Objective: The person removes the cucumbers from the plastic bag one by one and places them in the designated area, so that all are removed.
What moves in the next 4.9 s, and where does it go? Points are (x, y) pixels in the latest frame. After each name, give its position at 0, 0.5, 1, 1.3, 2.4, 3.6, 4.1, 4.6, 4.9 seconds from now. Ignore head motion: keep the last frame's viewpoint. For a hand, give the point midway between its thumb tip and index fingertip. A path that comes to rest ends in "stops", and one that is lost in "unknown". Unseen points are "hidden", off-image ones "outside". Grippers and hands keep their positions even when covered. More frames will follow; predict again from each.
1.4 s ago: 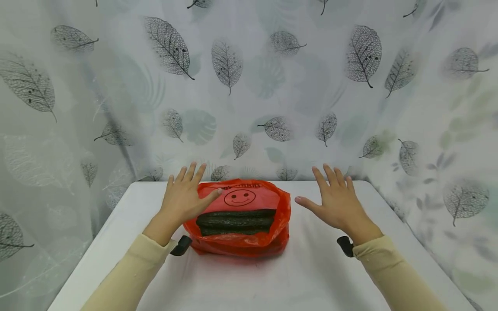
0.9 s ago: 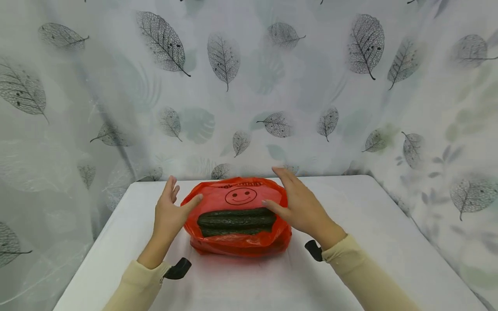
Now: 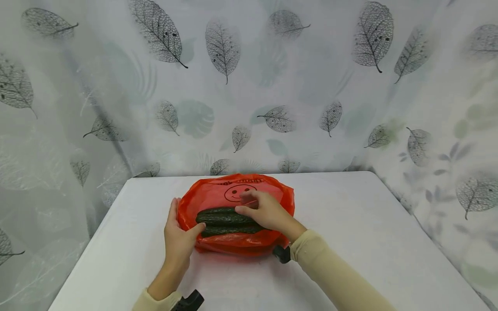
long dark green cucumber: (231, 230) (231, 230) (231, 230) (231, 229) (231, 233) (232, 235) (233, 233) (236, 226) (236, 220)
left hand: (190, 210) (193, 209) (201, 210) (200, 212) (198, 218) (197, 219) (195, 219) (191, 215) (189, 214)
right hand: (239, 203) (240, 219) (242, 225) (243, 226) (243, 233) (242, 236) (243, 234) (243, 227) (243, 221)

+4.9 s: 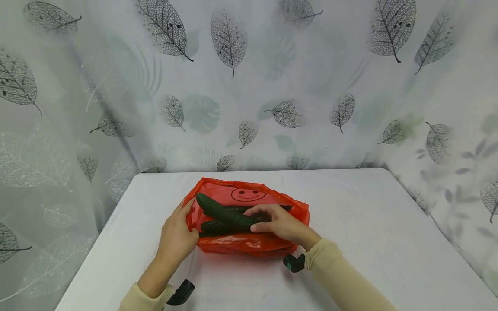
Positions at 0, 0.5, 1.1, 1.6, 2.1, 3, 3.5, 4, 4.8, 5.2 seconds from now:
long dark green cucumber: (242, 220) (275, 158) (321, 156) (341, 194) (361, 212) (356, 213) (356, 212) (351, 208) (357, 210) (357, 210)
left hand: (195, 212) (196, 213) (200, 215) (204, 218) (203, 219) (209, 218) (208, 217) (208, 216) (210, 218) (213, 221)
right hand: (250, 221) (277, 175) (332, 166) (349, 197) (362, 213) (357, 215) (357, 214) (356, 213) (308, 185) (266, 188)

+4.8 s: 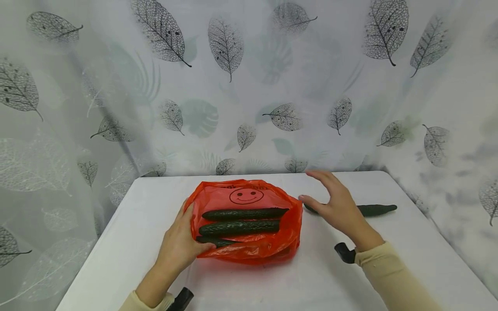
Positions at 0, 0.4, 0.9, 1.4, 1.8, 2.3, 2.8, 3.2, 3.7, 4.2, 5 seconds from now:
dark green cucumber: (223, 242) (223, 242) (223, 242) (223, 242) (223, 242) (239, 248) (240, 249) (240, 243) (240, 236) (243, 231) (240, 218)
right hand: (305, 187) (263, 191) (240, 213) (236, 237) (238, 243) (241, 249) (240, 249) (242, 242) (243, 235) (246, 230) (249, 216)

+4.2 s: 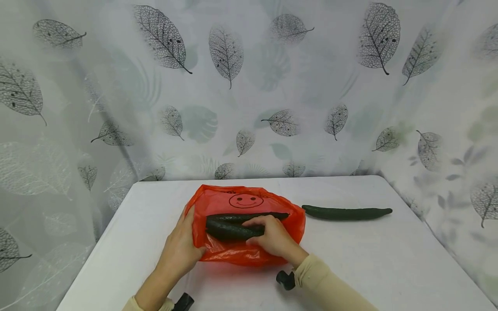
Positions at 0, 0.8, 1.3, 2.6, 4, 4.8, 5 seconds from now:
dark green cucumber: (246, 232) (246, 218) (250, 190) (308, 171) (348, 223) stops
right hand: (246, 234) (248, 220) (257, 199) (313, 178) (349, 225) (352, 229) (351, 229)

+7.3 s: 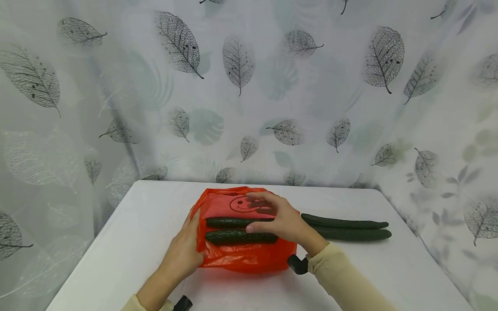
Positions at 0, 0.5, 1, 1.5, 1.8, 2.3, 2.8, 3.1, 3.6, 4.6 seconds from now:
thick bumpy green cucumber: (240, 237) (240, 237) (240, 237) (239, 237) (241, 236) (242, 236) (242, 235) (245, 226) (247, 222) (241, 216)
right hand: (249, 211) (243, 209) (240, 223) (243, 231) (244, 235) (247, 237) (248, 233) (250, 227) (255, 221) (244, 218)

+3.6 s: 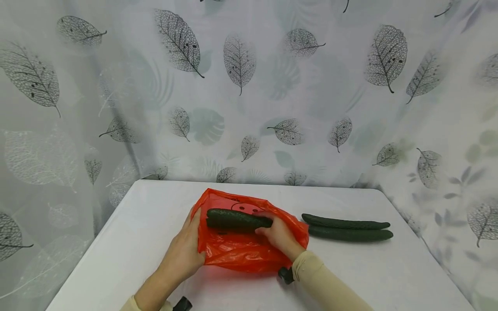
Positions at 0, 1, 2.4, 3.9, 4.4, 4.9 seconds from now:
thick bumpy green cucumber: (247, 222) (242, 216) (289, 165) (349, 230) (354, 240) (356, 244)
right hand: (256, 222) (245, 218) (290, 177) (349, 230) (359, 243) (359, 246)

